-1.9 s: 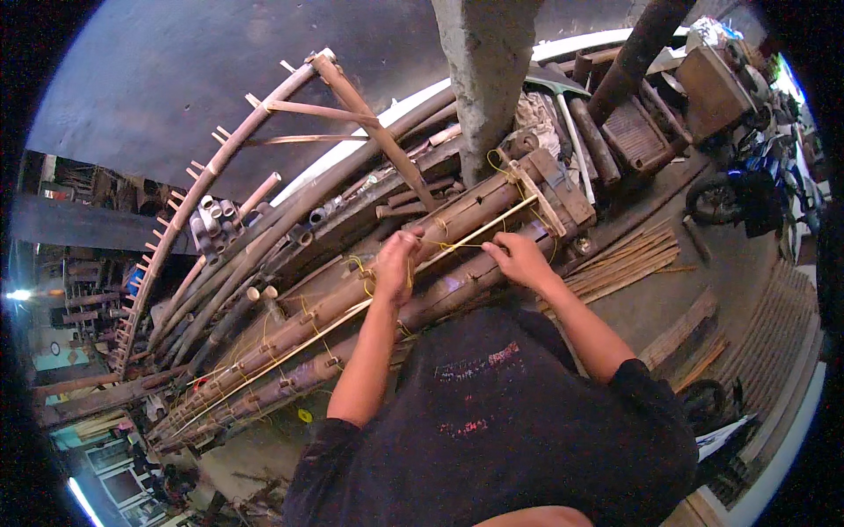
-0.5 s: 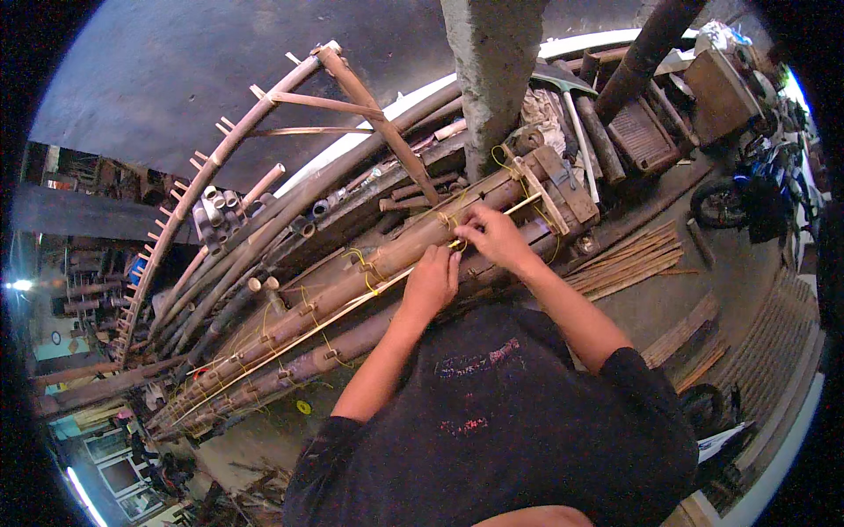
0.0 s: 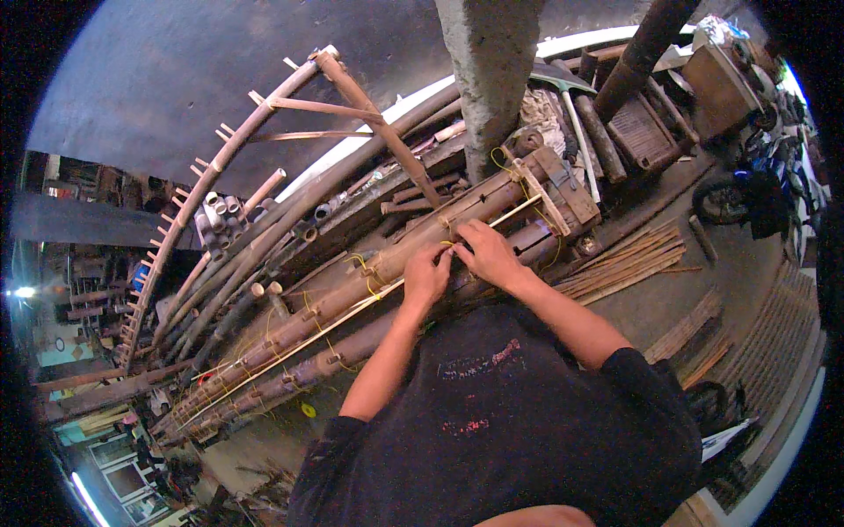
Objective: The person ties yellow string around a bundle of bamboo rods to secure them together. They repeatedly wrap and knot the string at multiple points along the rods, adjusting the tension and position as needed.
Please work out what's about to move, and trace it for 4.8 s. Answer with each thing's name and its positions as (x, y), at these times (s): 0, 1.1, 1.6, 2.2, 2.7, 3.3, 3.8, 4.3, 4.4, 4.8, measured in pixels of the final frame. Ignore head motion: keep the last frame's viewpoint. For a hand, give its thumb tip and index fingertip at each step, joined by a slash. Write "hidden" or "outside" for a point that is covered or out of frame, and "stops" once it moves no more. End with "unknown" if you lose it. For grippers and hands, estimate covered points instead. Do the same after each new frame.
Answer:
long thin bamboo strip: (348, 314) (348, 317) (347, 315) (353, 310) (362, 308) (387, 294) (388, 293) (396, 283) stops
yellow string: (451, 241) (451, 235) (446, 239) (459, 234) (464, 256) (549, 265) stops
short wooden crosspiece: (542, 196) (542, 196) (542, 196) (542, 196) (542, 196) (537, 197) (520, 201) (540, 207) (546, 206) (545, 202)
left hand: (448, 254)/(448, 249) (456, 264)/(451, 253) (450, 252)/(446, 246) (449, 248)/(447, 244) (445, 266)/(441, 258) (492, 229)/(486, 210) (508, 217)/(501, 209) (517, 209)/(508, 212) (518, 210)/(509, 210) (517, 225)/(509, 212)
right hand: (458, 248)/(459, 239) (462, 243)/(466, 238) (460, 252)/(462, 241) (459, 248)/(460, 240) (477, 290)/(480, 284) (571, 244)/(558, 241) (480, 239)/(477, 231) (469, 142)/(475, 161) (477, 113)/(484, 145) (493, 106)/(496, 137)

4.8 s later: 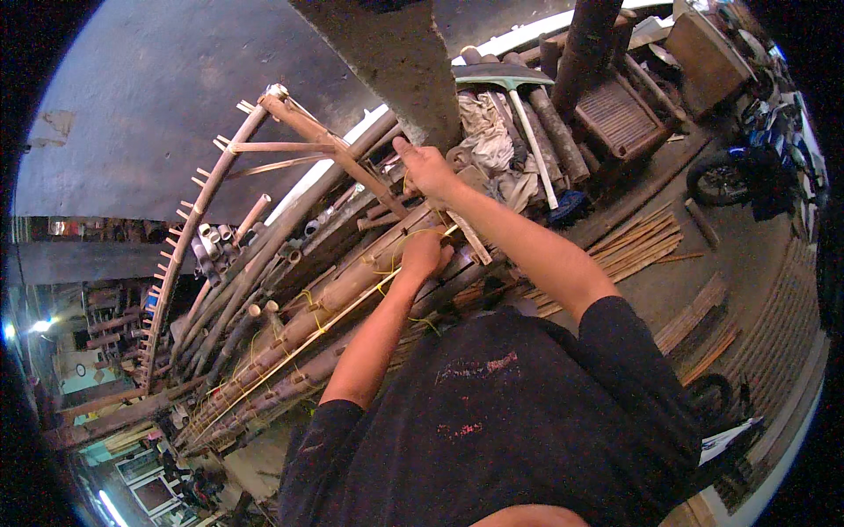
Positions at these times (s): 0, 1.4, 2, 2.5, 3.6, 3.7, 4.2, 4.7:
long thin bamboo strip: (335, 320) (333, 324) (328, 324) (407, 264) (329, 324) (327, 324) (288, 352) (332, 328)
left hand: (451, 250)/(445, 235) (454, 245)/(448, 232) (448, 236)/(449, 232) (421, 173)/(420, 180) (441, 254)/(441, 243) (443, 252)/(441, 243) (445, 240)/(447, 247) (449, 233)/(444, 235)
right hand: (395, 141)/(406, 170) (392, 149)/(398, 174) (394, 159)/(406, 186) (491, 277)/(499, 270) (458, 248)/(461, 243) (458, 246)/(462, 241) (454, 247)/(460, 242) (452, 253)/(453, 242)

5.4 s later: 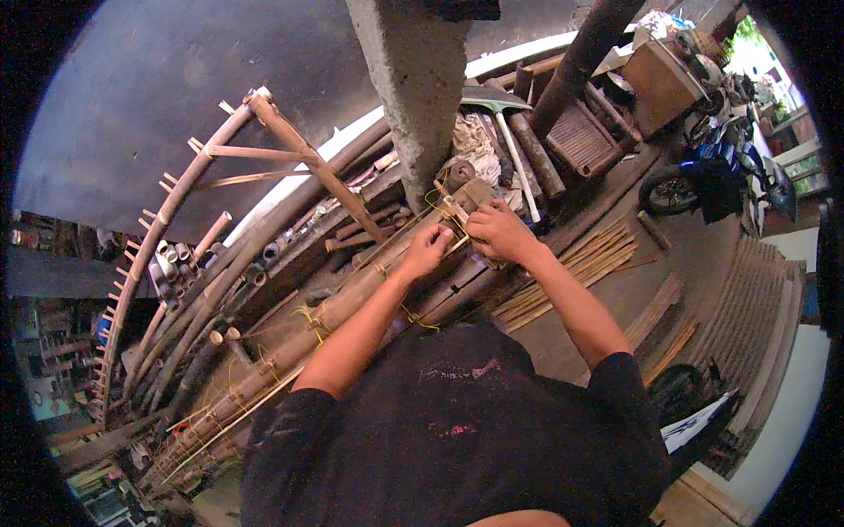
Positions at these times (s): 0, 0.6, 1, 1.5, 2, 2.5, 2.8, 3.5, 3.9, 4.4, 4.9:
long thin bamboo strip: (306, 366) (346, 331) (345, 337) (342, 339) (338, 339) (340, 343) (341, 342) (338, 339) (339, 338) stops
yellow string: (437, 200) (437, 200) (437, 200) (437, 200) (437, 200) (437, 200) (421, 212) (453, 211) (460, 228) (453, 216) (428, 209)
short wooden crosspiece: (460, 216) (460, 214) (498, 216) (530, 212) (529, 214) (550, 212) stops
left hand: (451, 232)/(450, 238) (457, 234)/(456, 235) (461, 255)/(457, 234) (454, 258)/(450, 244) (450, 255)/(450, 250) (458, 242)/(452, 240) (457, 242)/(453, 240) (459, 246)/(455, 241) (459, 249)/(457, 243) (459, 242)/(451, 239) (462, 252)/(456, 241)
right hand: (476, 243)/(472, 233) (465, 239)/(469, 233) (466, 222)/(458, 234) (454, 203)/(457, 216) (454, 204)/(459, 217) (419, 225)/(426, 233) (457, 206)/(432, 204) (440, 197)/(441, 207) (433, 186)/(450, 209) (467, 231)/(471, 226) (471, 238)/(473, 230)

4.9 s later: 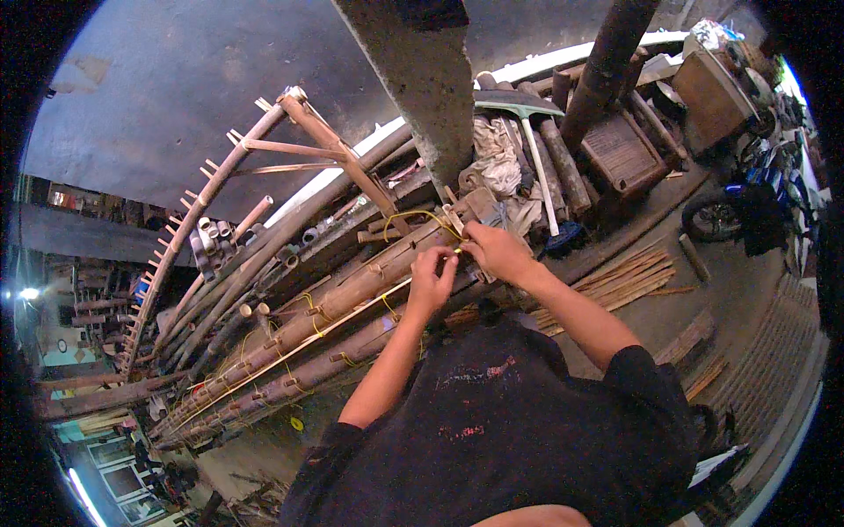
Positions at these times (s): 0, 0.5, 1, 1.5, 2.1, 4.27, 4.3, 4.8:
yellow string: (425, 216) (437, 252) (422, 247) (427, 256) (463, 247) (447, 232) stops
left hand: (455, 261)/(451, 250) (405, 242)/(421, 246) (373, 231)/(378, 250) (384, 212)/(391, 208) (455, 259)/(453, 247) (454, 275)/(454, 265) (451, 280)/(451, 266) (453, 257)/(451, 252)
right hand: (466, 248)/(469, 240) (481, 254)/(486, 247) (462, 239)/(468, 253) (472, 243)/(472, 241) (474, 238)/(475, 235) (459, 247)/(461, 244) stops

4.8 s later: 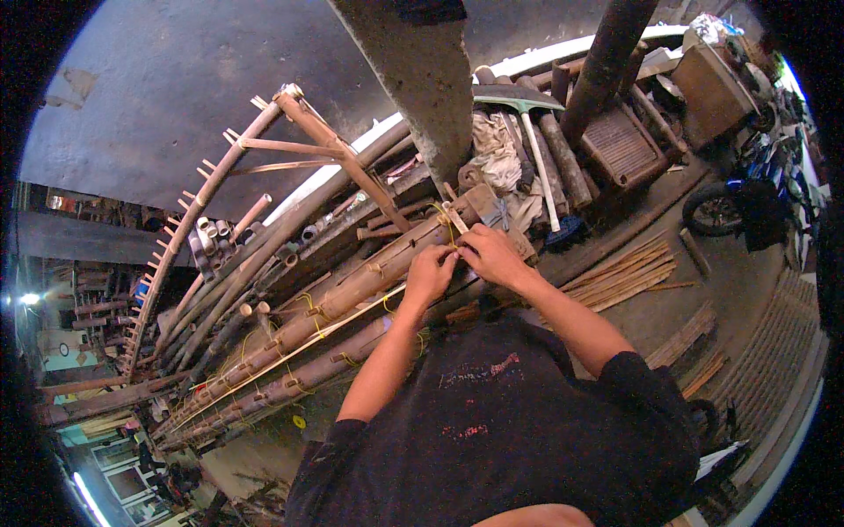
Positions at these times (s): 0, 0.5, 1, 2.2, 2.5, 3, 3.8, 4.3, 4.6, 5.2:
long thin bamboo strip: (332, 327) (333, 329) (333, 329) (333, 328) (333, 325) (334, 327) (333, 328) (282, 367) (239, 406) (211, 414)
yellow string: (447, 229) (450, 251) (448, 247) (441, 247) (448, 247) (446, 253) (470, 278) (456, 297) (399, 327) (399, 327)
left hand: (453, 255)/(451, 249) (448, 252)/(453, 256) (432, 233)/(432, 244) (452, 264)/(449, 253) (454, 257)/(452, 250) (434, 234)/(438, 243) (444, 272)/(444, 258) (455, 261)/(448, 245) (360, 331)/(352, 319) (295, 346)/(289, 331)
right hand: (463, 252)/(464, 243) (461, 258)/(462, 251) (468, 241)/(469, 233) (460, 252)/(462, 245) (461, 254)/(461, 242) (459, 259)/(461, 250) (481, 312)/(489, 310) (471, 326)/(473, 318) (412, 368)/(415, 359) (312, 367)/(313, 361)

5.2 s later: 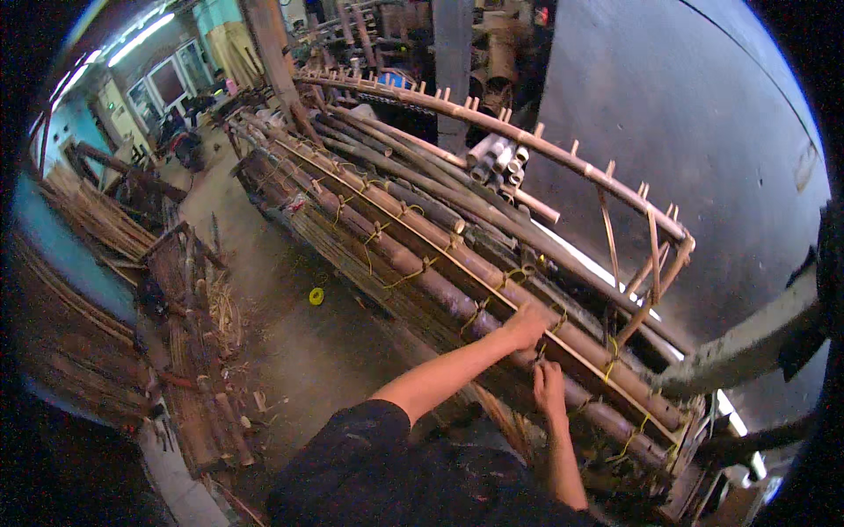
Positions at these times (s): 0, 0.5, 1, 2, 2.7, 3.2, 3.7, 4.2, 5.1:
long thin bamboo strip: (402, 224) (406, 218) (464, 263) (471, 267) (540, 325) (508, 292) (494, 281) (483, 277) (481, 272)
yellow string: (554, 327) (554, 327) (586, 292) (564, 324) (569, 314) (569, 314) (569, 314) (580, 314) (577, 311)
left hand: (538, 335)/(550, 325) (544, 356)/(550, 347) (543, 345)/(546, 347) (518, 322)/(528, 315) (541, 330)/(533, 329) (546, 322)/(541, 322) (536, 339)/(540, 333) (540, 347)/(545, 340) (546, 340)/(545, 337)
right hand: (542, 368)/(544, 366) (534, 340)/(532, 330) (577, 303)/(567, 320) (525, 346)/(532, 344) (532, 338)/(539, 346) (546, 332)/(552, 331) (580, 348)/(573, 346) (583, 325)/(577, 330) (575, 317)/(572, 323)

